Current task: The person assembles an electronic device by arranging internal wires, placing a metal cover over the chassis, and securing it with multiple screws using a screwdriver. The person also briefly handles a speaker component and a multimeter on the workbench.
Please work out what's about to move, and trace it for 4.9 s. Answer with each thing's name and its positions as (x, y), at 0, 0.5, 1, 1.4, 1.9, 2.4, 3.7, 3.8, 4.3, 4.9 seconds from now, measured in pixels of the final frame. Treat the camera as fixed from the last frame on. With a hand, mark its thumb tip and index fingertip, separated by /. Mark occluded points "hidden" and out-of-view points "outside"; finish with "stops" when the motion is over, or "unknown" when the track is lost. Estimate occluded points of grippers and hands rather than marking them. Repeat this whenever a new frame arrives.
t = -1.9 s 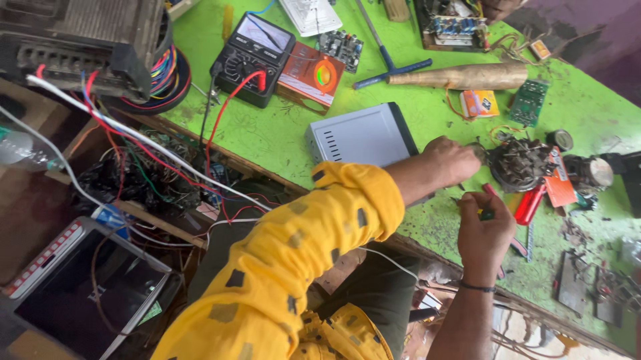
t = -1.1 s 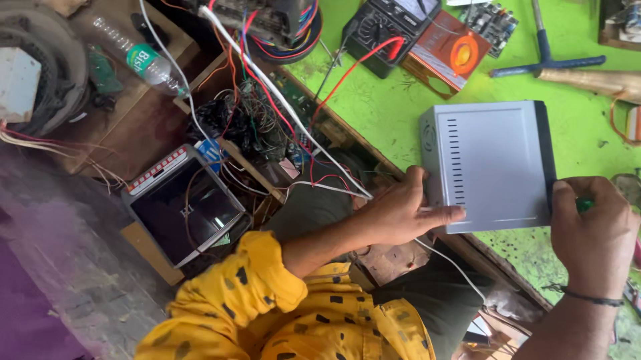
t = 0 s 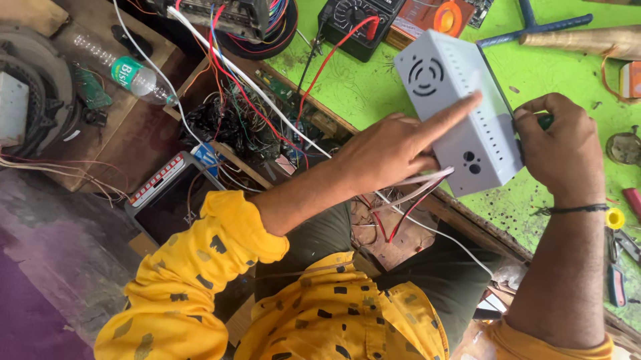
grey metal electronic device with black front panel: (459, 112) (466, 117) (473, 129) (471, 132) (478, 132) (478, 132) (478, 132) (478, 132) (463, 121) (467, 119)
green-handled screwdriver: (545, 121) (589, 128) (596, 193) (547, 224) (531, 231) (534, 232) (514, 244) (507, 251) (478, 231) (475, 214)
left hand: (448, 164)/(488, 98) (464, 147)/(521, 154) (469, 184)/(509, 187) (451, 195)/(491, 194) (320, 205)/(312, 201) (326, 152)/(322, 152) (456, 144)/(467, 98) (495, 173)/(520, 134) (460, 186)/(486, 181) (463, 187)/(483, 185)
right hand: (520, 114)/(525, 115) (559, 120)/(549, 118) (553, 169)/(568, 174) (516, 205)/(526, 211) (515, 210)/(507, 205) (515, 206)/(512, 205) (509, 219)/(514, 208) (503, 221)/(514, 216) (478, 210)/(489, 211) (471, 198)/(518, 199)

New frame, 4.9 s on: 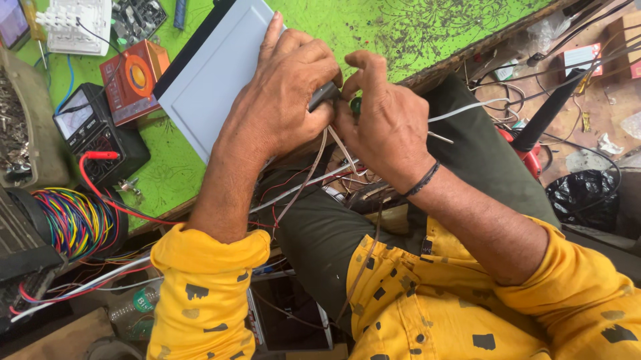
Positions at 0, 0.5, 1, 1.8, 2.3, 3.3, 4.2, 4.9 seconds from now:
grey metal electronic device with black front panel: (240, 82) (243, 79) (245, 77) (244, 71) stops
green-handled screwdriver: (358, 107) (366, 109) (363, 117) (361, 116) (365, 82) (377, 99) (443, 112) (439, 116)
left hand: (326, 104)/(331, 82) (328, 103)/(337, 81) (332, 102)/(338, 82) (329, 91)/(329, 79) (324, 94)/(334, 60) (325, 94)/(336, 71) stops
right hand: (343, 100)/(356, 56) (344, 102)/(357, 66) (344, 107)/(348, 94) (342, 100)/(345, 90) (353, 87)/(348, 67) (356, 92)/(355, 85) (347, 95)/(348, 86) (344, 96)/(349, 88)

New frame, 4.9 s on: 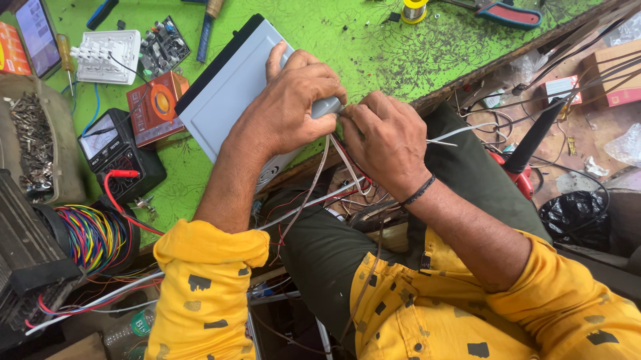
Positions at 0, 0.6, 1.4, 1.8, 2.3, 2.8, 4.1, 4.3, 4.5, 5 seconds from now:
green-handled screwdriver: (431, 141) (432, 139) (436, 133) (474, 142) (431, 155) (410, 160) (404, 181) (399, 183) (403, 174) (400, 179)
left hand: (328, 121)/(338, 105) (330, 117)/(340, 106) (334, 114)/(342, 103) (337, 114)/(351, 104) (341, 117)/(353, 103) (338, 117)/(351, 107) (342, 118)/(356, 105) stops
right hand: (344, 123)/(348, 116) (343, 124)/(352, 122) (345, 120)/(358, 119) (459, 146)/(479, 130) (435, 171)/(440, 148) (413, 171)/(411, 153) (411, 169)/(403, 193) (412, 167)/(395, 196) (409, 171)/(410, 188) (410, 164)/(398, 196)

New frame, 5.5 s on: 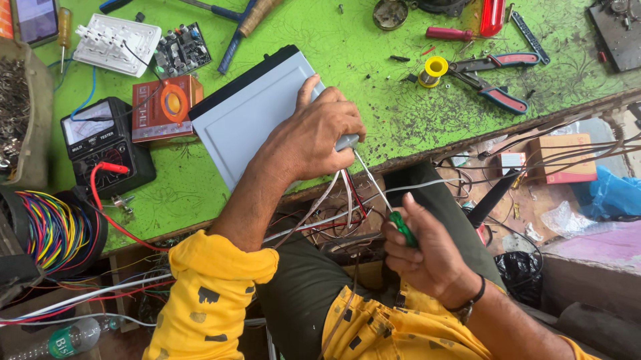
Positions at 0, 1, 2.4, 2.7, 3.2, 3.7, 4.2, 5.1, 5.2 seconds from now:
grey metal electronic device with black front panel: (272, 118) (274, 117) (275, 118) (275, 117) (270, 120) (284, 112) (285, 108) (259, 101) (262, 96)
green-handled screwdriver: (393, 214) (395, 213) (395, 209) (385, 189) (388, 110) (391, 37) (401, 13) (378, 120) (375, 118)
left hand: (343, 152)/(358, 141) (348, 152)/(362, 142) (346, 150)/(362, 142) (346, 150)/(361, 141) (337, 140)/(342, 93) (277, 195)/(241, 179) (286, 185)/(242, 147) (260, 126)/(174, 146) (252, 123)/(173, 133)
right hand: (410, 198)/(400, 224) (407, 206)/(397, 223) (402, 201)/(389, 205) (387, 195)/(392, 192) (397, 157)/(398, 166) (387, 48)/(390, 45) (392, 41)/(400, 43) (354, 122)/(352, 124) (349, 126)/(348, 126)

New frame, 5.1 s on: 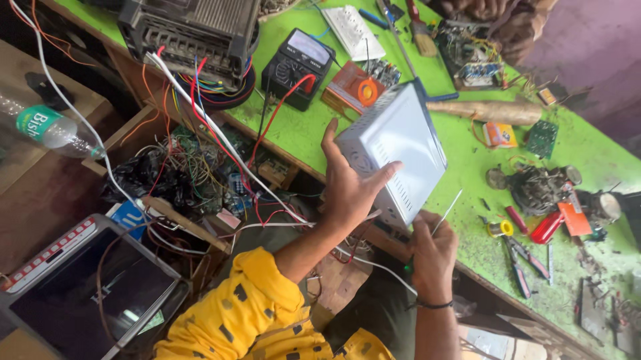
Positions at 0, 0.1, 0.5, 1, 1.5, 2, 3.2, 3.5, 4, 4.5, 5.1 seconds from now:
grey metal electronic device with black front panel: (395, 152) (401, 152) (427, 154) (434, 157) (434, 157) (433, 156) stops
green-handled screwdriver: (433, 232) (432, 230) (461, 241) (503, 242) (491, 213) (487, 217) (476, 216) (472, 218) (481, 221) (471, 225) (488, 221)
left hand: (397, 167)/(336, 121) (405, 163)/(349, 116) (437, 209)/(449, 157) (447, 205)/(444, 160) (458, 195)/(449, 154) (456, 189)/(446, 155) (446, 186)/(445, 158) (449, 191)/(448, 162) (455, 190)/(451, 164) (451, 197)/(449, 166) (460, 205)/(453, 170)
right hand: (418, 219)/(412, 218) (413, 218)/(408, 217) (439, 227)/(439, 224) (471, 212)/(484, 209) (454, 183)/(466, 181) (454, 180)/(465, 180) (455, 181)/(463, 182) (460, 187)/(463, 183) (458, 184)/(468, 187) (459, 190)/(464, 188) (466, 196)/(474, 200)

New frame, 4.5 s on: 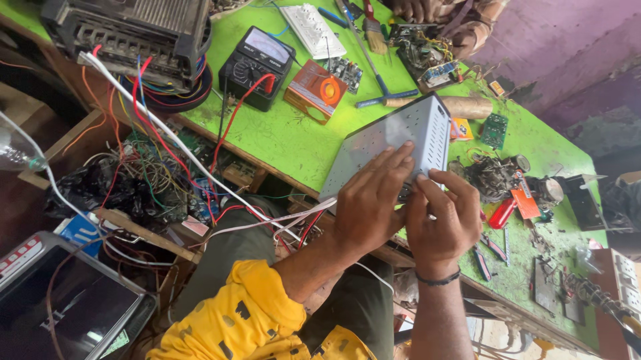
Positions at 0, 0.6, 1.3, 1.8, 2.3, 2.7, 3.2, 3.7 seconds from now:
grey metal electronic device with black front panel: (391, 152) (389, 152) (346, 130) (339, 165) (344, 172) stops
green-handled screwdriver: (432, 216) (448, 211) (405, 211) (382, 212) (307, 345) (274, 309) (262, 300) (255, 301)
left hand: (413, 190)/(409, 161) (422, 197)/(413, 164) (362, 179)/(326, 140) (274, 187)/(275, 185) (231, 196)/(234, 180) (274, 237)/(293, 187) (279, 235)/(296, 187) (279, 235)/(295, 189)
right hand: (420, 183)/(424, 181) (427, 188)/(434, 191) (373, 211)/(399, 200) (363, 224)/(380, 196) (322, 326)/(297, 320) (272, 316)/(263, 307) (264, 305)/(248, 302) (252, 305)/(247, 307)

